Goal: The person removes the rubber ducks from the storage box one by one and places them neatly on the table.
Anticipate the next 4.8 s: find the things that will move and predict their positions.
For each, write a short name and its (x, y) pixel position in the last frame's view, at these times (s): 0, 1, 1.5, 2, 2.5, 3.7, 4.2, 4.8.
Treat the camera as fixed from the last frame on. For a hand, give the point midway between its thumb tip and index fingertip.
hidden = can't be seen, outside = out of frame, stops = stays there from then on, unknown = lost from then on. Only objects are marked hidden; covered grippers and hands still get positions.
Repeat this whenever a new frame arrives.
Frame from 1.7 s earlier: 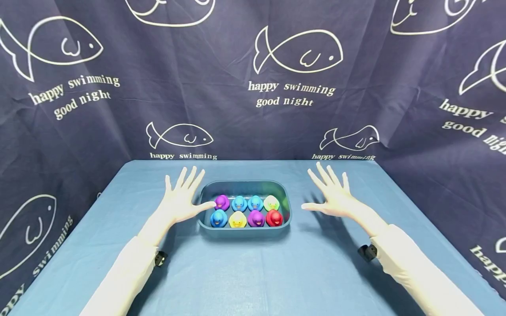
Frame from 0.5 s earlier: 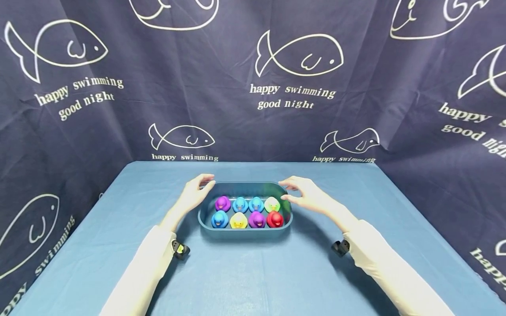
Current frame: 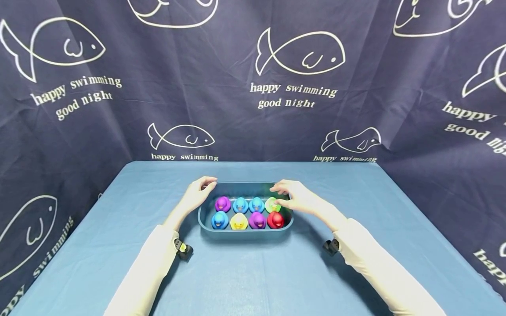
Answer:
green rubber duck: (273, 205) (273, 205) (273, 205) (273, 205) (272, 202) (282, 191) (289, 190) (298, 191)
right hand: (278, 198) (275, 205) (276, 205) (277, 206) (275, 203) (288, 191) (296, 191) (305, 190)

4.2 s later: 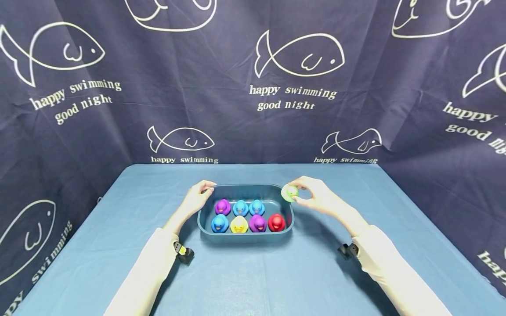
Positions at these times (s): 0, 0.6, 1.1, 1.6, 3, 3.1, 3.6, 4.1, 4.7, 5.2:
green rubber duck: (289, 192) (298, 194) (300, 200) (299, 204) stops
right hand: (296, 193) (305, 193) (308, 198) (305, 203) (305, 205) (305, 205) (306, 204) (303, 199) (291, 193) (277, 195)

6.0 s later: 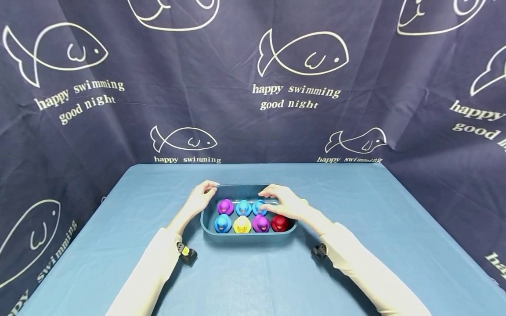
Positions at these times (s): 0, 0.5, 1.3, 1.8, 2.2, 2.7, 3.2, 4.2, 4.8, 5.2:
blue rubber duck: (259, 207) (259, 207) (259, 207) (261, 206) (261, 207) (261, 207) (261, 206) (265, 198) (273, 196) (281, 194)
right hand: (266, 203) (262, 207) (264, 208) (265, 207) (265, 208) (265, 207) (265, 205) (269, 200) (278, 197) (287, 195)

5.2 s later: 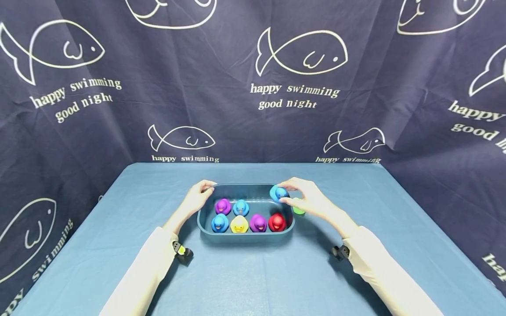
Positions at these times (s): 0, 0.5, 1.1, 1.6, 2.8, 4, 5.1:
blue rubber duck: (278, 194) (287, 193) (295, 195) (303, 198) (315, 201) (315, 206) (313, 207)
right hand: (285, 195) (293, 195) (302, 196) (310, 197) (322, 200) (322, 206) (319, 202)

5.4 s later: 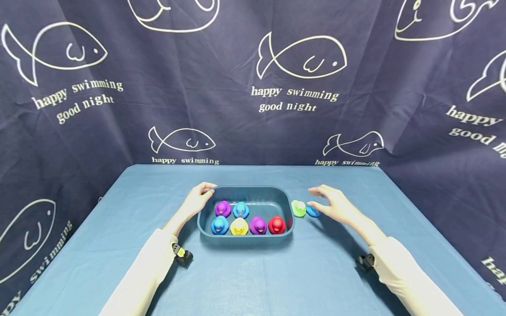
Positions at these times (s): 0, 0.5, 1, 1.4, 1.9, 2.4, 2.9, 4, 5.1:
right hand: (314, 199) (299, 196) (283, 197) (269, 199) (256, 201) (246, 203) (243, 206) stops

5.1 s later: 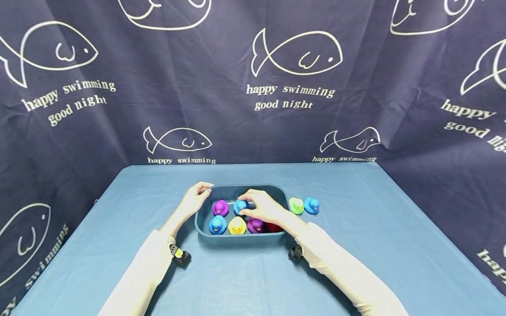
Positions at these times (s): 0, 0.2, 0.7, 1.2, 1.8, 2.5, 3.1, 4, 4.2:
blue rubber duck: (240, 207) (240, 207) (242, 206) (245, 206) (253, 204) (266, 200) (279, 197) (295, 196) (298, 196)
right hand: (243, 208) (242, 208) (245, 207) (248, 208) (258, 204) (272, 201) (285, 197) (302, 198) (305, 197)

